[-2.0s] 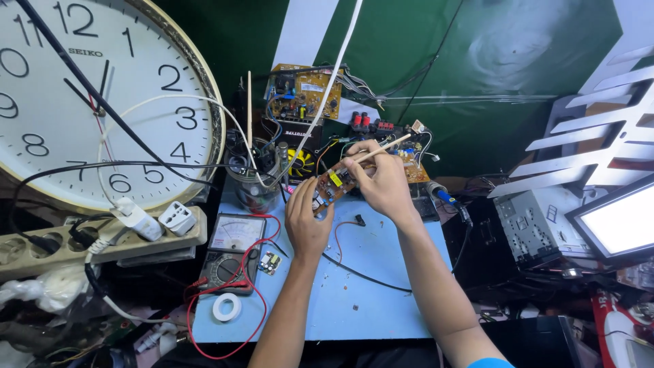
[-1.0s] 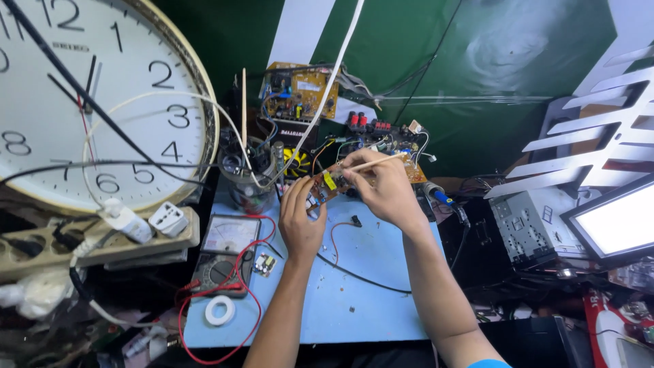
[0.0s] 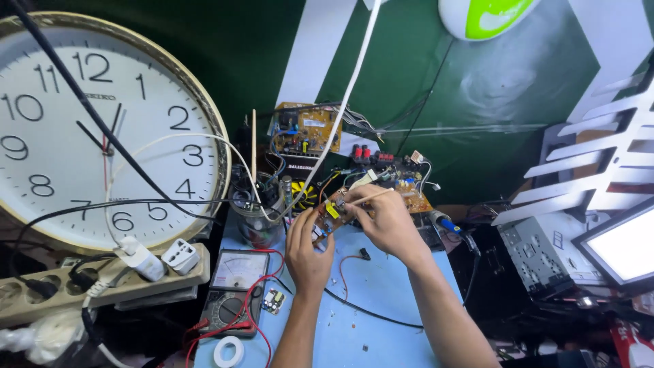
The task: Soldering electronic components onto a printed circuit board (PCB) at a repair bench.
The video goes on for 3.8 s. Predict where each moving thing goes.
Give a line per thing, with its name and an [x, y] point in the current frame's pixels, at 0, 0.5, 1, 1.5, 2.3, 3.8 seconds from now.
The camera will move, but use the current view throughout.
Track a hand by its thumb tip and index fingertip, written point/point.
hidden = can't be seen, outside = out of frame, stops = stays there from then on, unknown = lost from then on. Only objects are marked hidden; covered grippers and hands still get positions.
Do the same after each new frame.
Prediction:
thin wooden stick: [370, 197] [375, 199] [380, 194] [378, 190] [377, 196] [357, 236]
right hand: [348, 205]/[343, 200] [348, 201]/[342, 200] [346, 198]/[342, 194] [349, 197]/[345, 196] [349, 200]/[341, 195] [332, 210]/[336, 202]

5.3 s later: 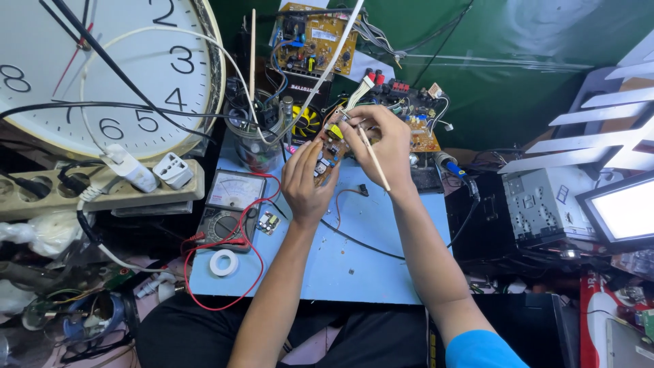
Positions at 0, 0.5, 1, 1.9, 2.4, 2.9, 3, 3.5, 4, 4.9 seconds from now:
thin wooden stick: [374, 157] [388, 125] [404, 100] [397, 106] [395, 108] [423, 110] [406, 108] [405, 103] stops
right hand: [342, 124]/[349, 113] [351, 119]/[359, 100] [354, 112]/[357, 102] [351, 114]/[353, 104] [351, 115]/[352, 104] [364, 108]/[368, 100] [357, 113]/[359, 105] stops

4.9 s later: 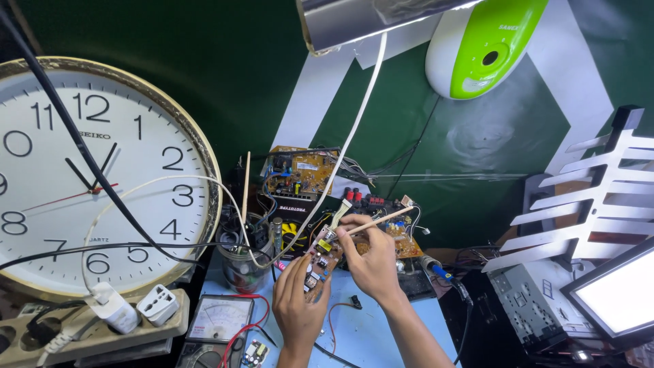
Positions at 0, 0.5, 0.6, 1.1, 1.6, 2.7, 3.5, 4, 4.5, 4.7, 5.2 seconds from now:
thin wooden stick: [380, 220] [381, 219] [380, 219] [379, 220] [381, 220] [369, 223] stops
right hand: [339, 230]/[340, 225] [339, 229]/[340, 224] [338, 229]/[339, 224] [338, 230]/[338, 224] [340, 229]/[341, 222] [336, 237]/[337, 232] [335, 237]/[334, 239] stops

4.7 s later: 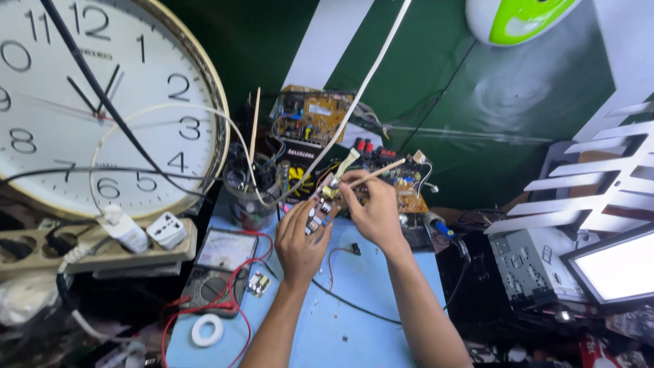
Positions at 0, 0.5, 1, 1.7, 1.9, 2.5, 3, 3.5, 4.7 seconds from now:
small brown circuit board with yellow transformer: [324, 203] [323, 205] [323, 205] [325, 204] [326, 205] [325, 207] [329, 204] [332, 193] [334, 191]
thin wooden stick: [376, 173] [377, 172] [378, 172] [375, 179] [372, 184] [367, 184] [359, 193] [375, 176] [346, 186]
left hand: [327, 220]/[313, 203] [327, 220]/[313, 204] [328, 221]/[314, 204] [329, 221]/[315, 204] [331, 219]/[316, 205] [330, 221]/[316, 205] [332, 221]/[318, 204] [336, 213]/[318, 193] [337, 201]/[325, 190]
right hand: [341, 184]/[341, 180] [342, 185]/[340, 180] [341, 185]/[342, 180] [345, 189]/[342, 186] [339, 192]/[337, 189] [333, 204]/[330, 199] [335, 212]/[333, 209] [352, 198]/[349, 192] [334, 209]/[343, 215]

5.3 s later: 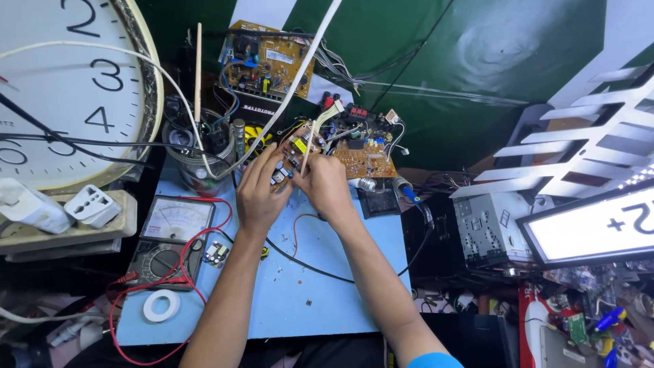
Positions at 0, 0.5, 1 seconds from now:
right hand: [294, 174]/[305, 178] [295, 172]/[307, 176] [307, 166]/[312, 175]

